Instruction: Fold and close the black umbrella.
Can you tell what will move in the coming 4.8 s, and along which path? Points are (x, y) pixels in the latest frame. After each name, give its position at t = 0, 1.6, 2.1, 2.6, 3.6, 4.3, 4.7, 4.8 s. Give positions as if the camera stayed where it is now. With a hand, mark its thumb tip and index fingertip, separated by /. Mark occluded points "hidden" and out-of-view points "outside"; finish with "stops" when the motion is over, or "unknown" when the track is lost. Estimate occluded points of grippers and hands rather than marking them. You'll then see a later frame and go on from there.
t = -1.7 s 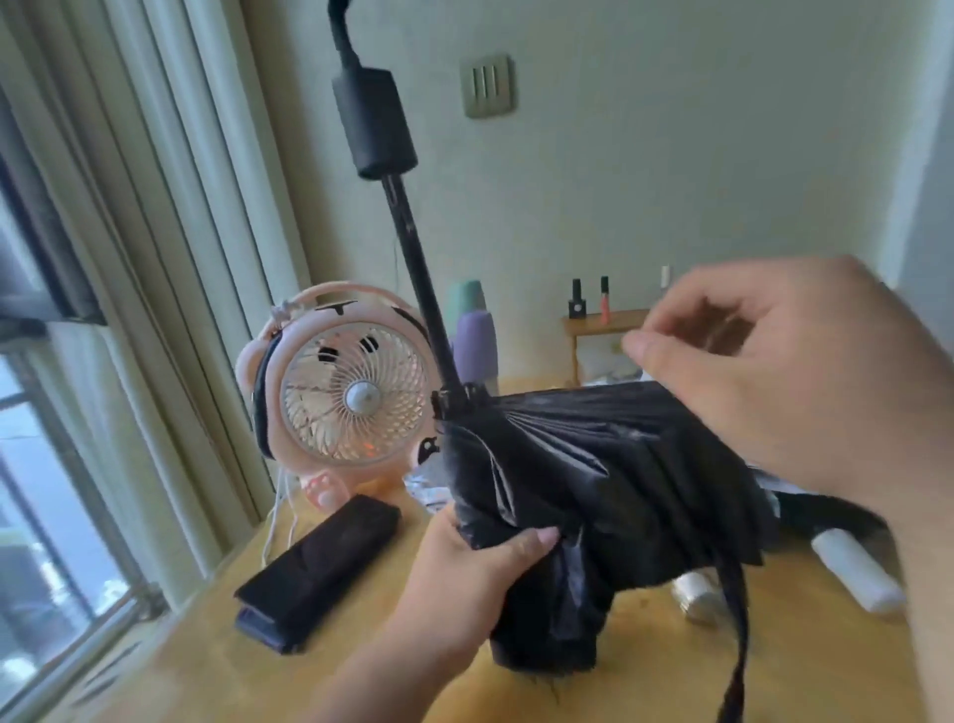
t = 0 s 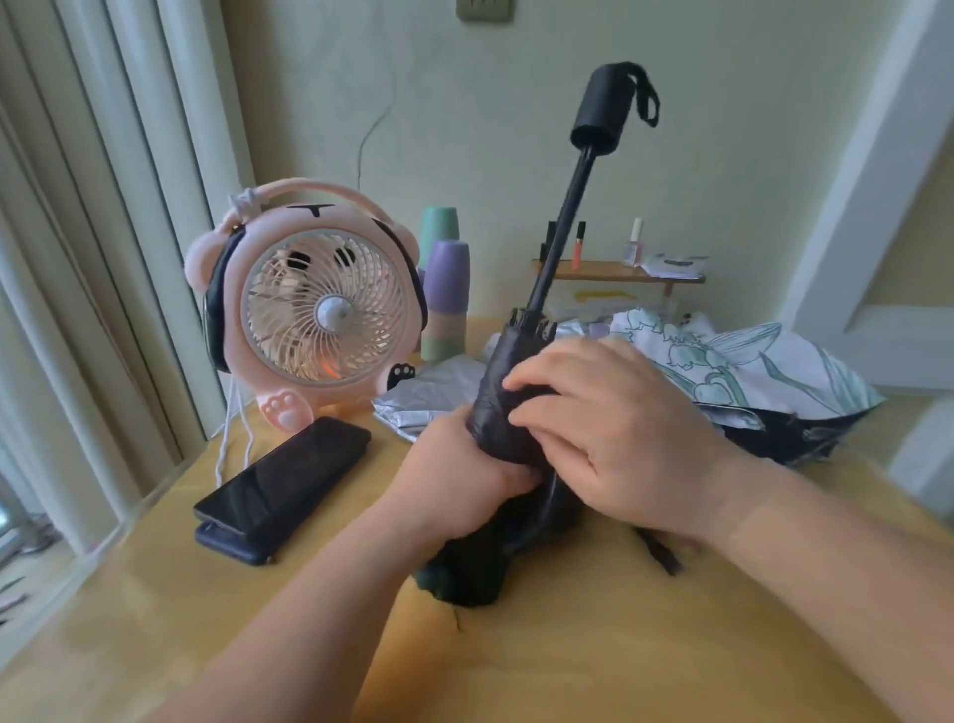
black folding umbrella: (507, 425) (585, 507) (594, 559) (653, 535) (628, 519) (607, 510) (615, 497) (611, 507)
left hand: (540, 474)/(529, 444) (518, 512)/(508, 481) unknown

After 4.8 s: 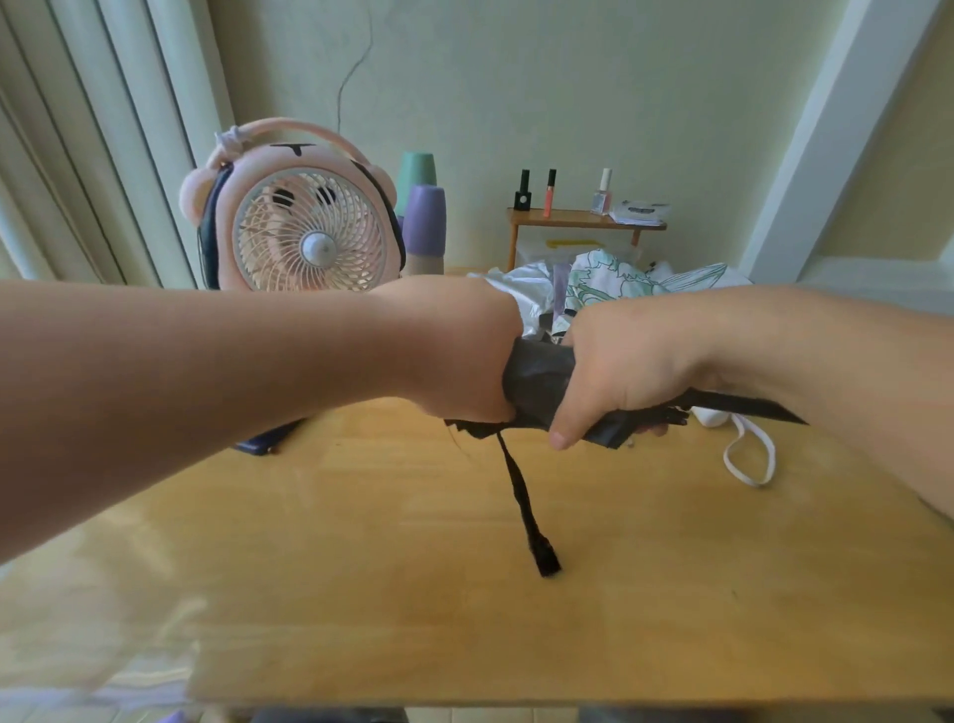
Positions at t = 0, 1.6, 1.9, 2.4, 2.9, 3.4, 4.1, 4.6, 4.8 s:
black folding umbrella: (540, 380) (538, 379) (535, 392) (534, 378) (515, 394) (490, 358) (502, 364) stops
left hand: (521, 394)/(475, 378) (490, 380)/(476, 378) (484, 444)/(471, 442) (507, 379)/(506, 361) (499, 430)/(486, 419) (462, 375)/(460, 365) (466, 382)/(461, 371) stops
right hand: (545, 437)/(588, 414) (584, 409)/(584, 396) (529, 389)/(554, 362) (557, 365)/(560, 357) (498, 435)/(484, 387) (504, 360)/(500, 401) (482, 387)/(487, 399) (494, 373)/(490, 379) (490, 375)/(483, 381)

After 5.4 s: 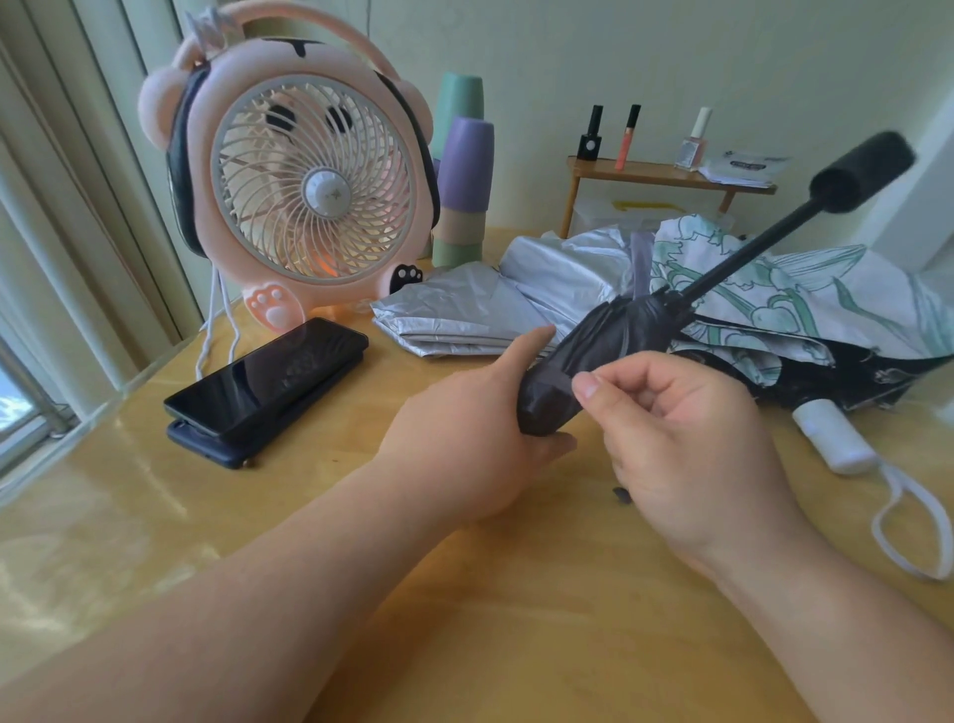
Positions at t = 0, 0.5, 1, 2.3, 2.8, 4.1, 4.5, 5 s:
black folding umbrella: (574, 370) (578, 367) (572, 360) (585, 370) (571, 367) (592, 389) (593, 386) (583, 375)
left hand: (576, 434)/(555, 327) (600, 422)/(567, 342) (551, 430)/(566, 364) (597, 403)/(615, 383) (634, 443)/(595, 401) (604, 446)/(627, 421) (619, 445)/(623, 412) (604, 416)/(604, 409)
right hand: (579, 377)/(581, 397) (584, 393)/(599, 401) (578, 392)/(600, 409) (615, 390)/(621, 418) (603, 381)/(606, 414) (645, 407)/(622, 402) (654, 393)/(620, 379) (636, 422)/(604, 398)

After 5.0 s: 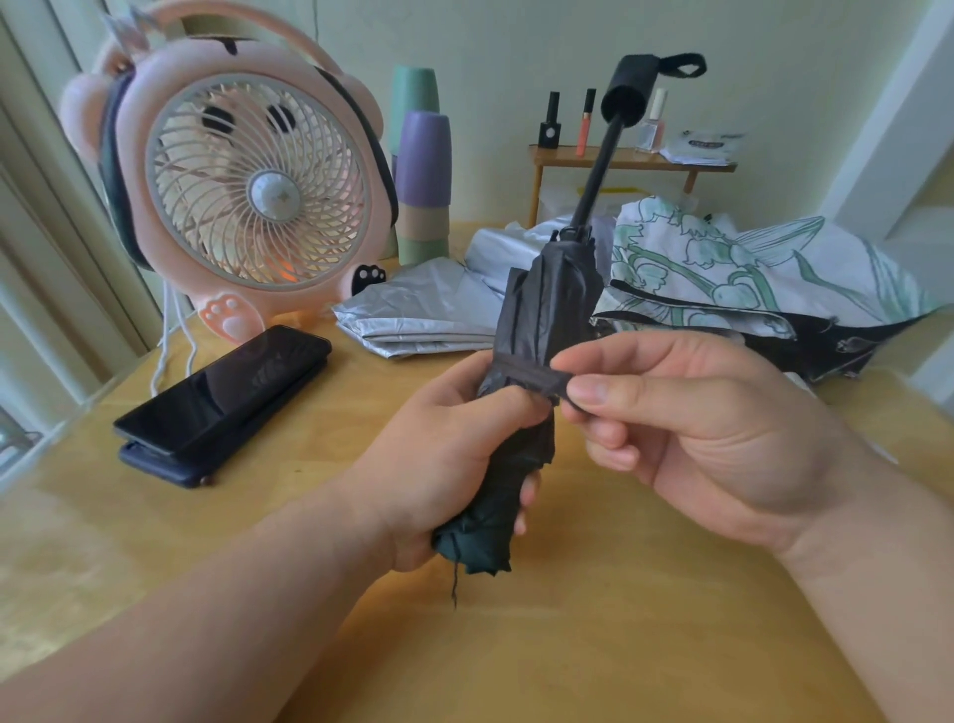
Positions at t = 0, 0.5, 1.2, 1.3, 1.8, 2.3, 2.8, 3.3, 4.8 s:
black folding umbrella: (532, 365) (535, 368) (536, 371) (534, 369) (533, 369) (535, 361) (519, 382) (499, 414) (540, 387)
left hand: (559, 405)/(559, 399) (557, 412)/(568, 413) (567, 411)/(556, 401) (566, 413)/(557, 401) (556, 428)/(556, 400) (543, 379)/(544, 401) (518, 432)/(491, 455) (486, 473)/(503, 419) (652, 205)/(668, 219)
right hand: (583, 410)/(550, 387) (574, 381)/(574, 378) (563, 397)/(557, 384) (561, 388)/(564, 397) (550, 401)/(557, 395) (535, 404)/(576, 379) (711, 271)/(732, 305) outside outside/(580, 36)

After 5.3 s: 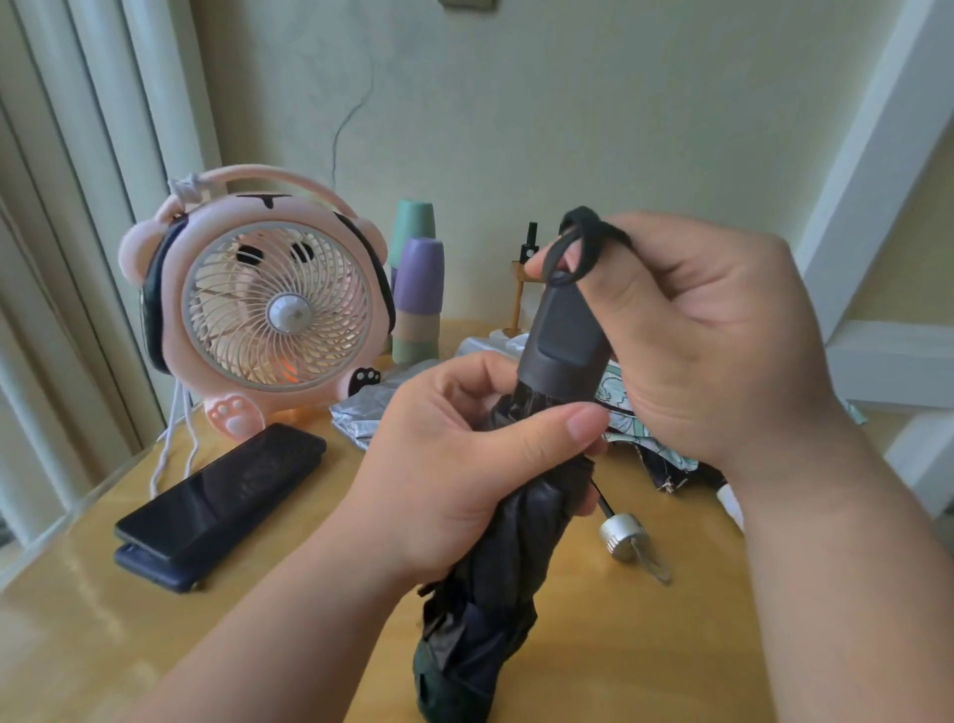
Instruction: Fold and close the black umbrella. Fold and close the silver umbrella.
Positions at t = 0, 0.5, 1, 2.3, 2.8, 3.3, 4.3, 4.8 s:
black folding umbrella: (522, 522) (508, 540) (493, 527) (395, 472) (380, 464) (381, 451) (418, 437) (418, 437)
silver folding umbrella: (395, 395) (395, 395) (395, 395) (395, 395) (482, 393) (538, 274) outside (567, 63)
left hand: (614, 424)/(561, 417) (612, 461)/(586, 401) (453, 403)/(515, 442) (439, 444)/(440, 455) (403, 469)/(397, 468) (405, 467)/(402, 443) (480, 423)/(483, 446) (349, 376)/(370, 388)
right hand: (571, 226)/(537, 255) (552, 268)/(555, 309) (479, 342)/(530, 305) (411, 485)/(425, 546) (599, 505)/(592, 510) (598, 410)/(596, 453) (685, 318)/(660, 293) (732, 291)/(716, 299)

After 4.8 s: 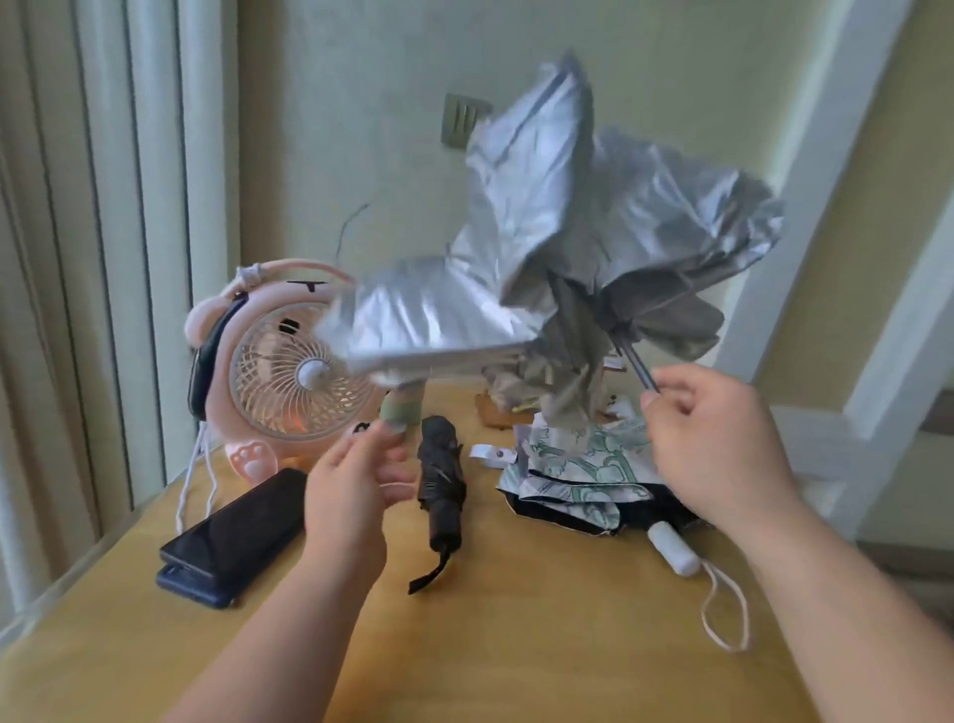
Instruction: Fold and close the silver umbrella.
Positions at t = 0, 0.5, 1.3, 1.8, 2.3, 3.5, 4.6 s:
silver folding umbrella: (559, 268) (674, 192) (492, 583) (526, 564) (555, 506) (523, 526) (474, 489)
left hand: (383, 427)/(398, 437) (353, 411)/(360, 409) (465, 536)/(455, 494) (615, 495)/(596, 400) (497, 421)/(493, 430) (484, 444)/(463, 404) (483, 409)/(462, 382)
right hand: (646, 384)/(636, 389) (762, 371)/(745, 351) (592, 567)/(577, 563) (582, 436)/(581, 429) (570, 320)/(577, 326) (542, 323)/(548, 328) (475, 457)/(467, 435)

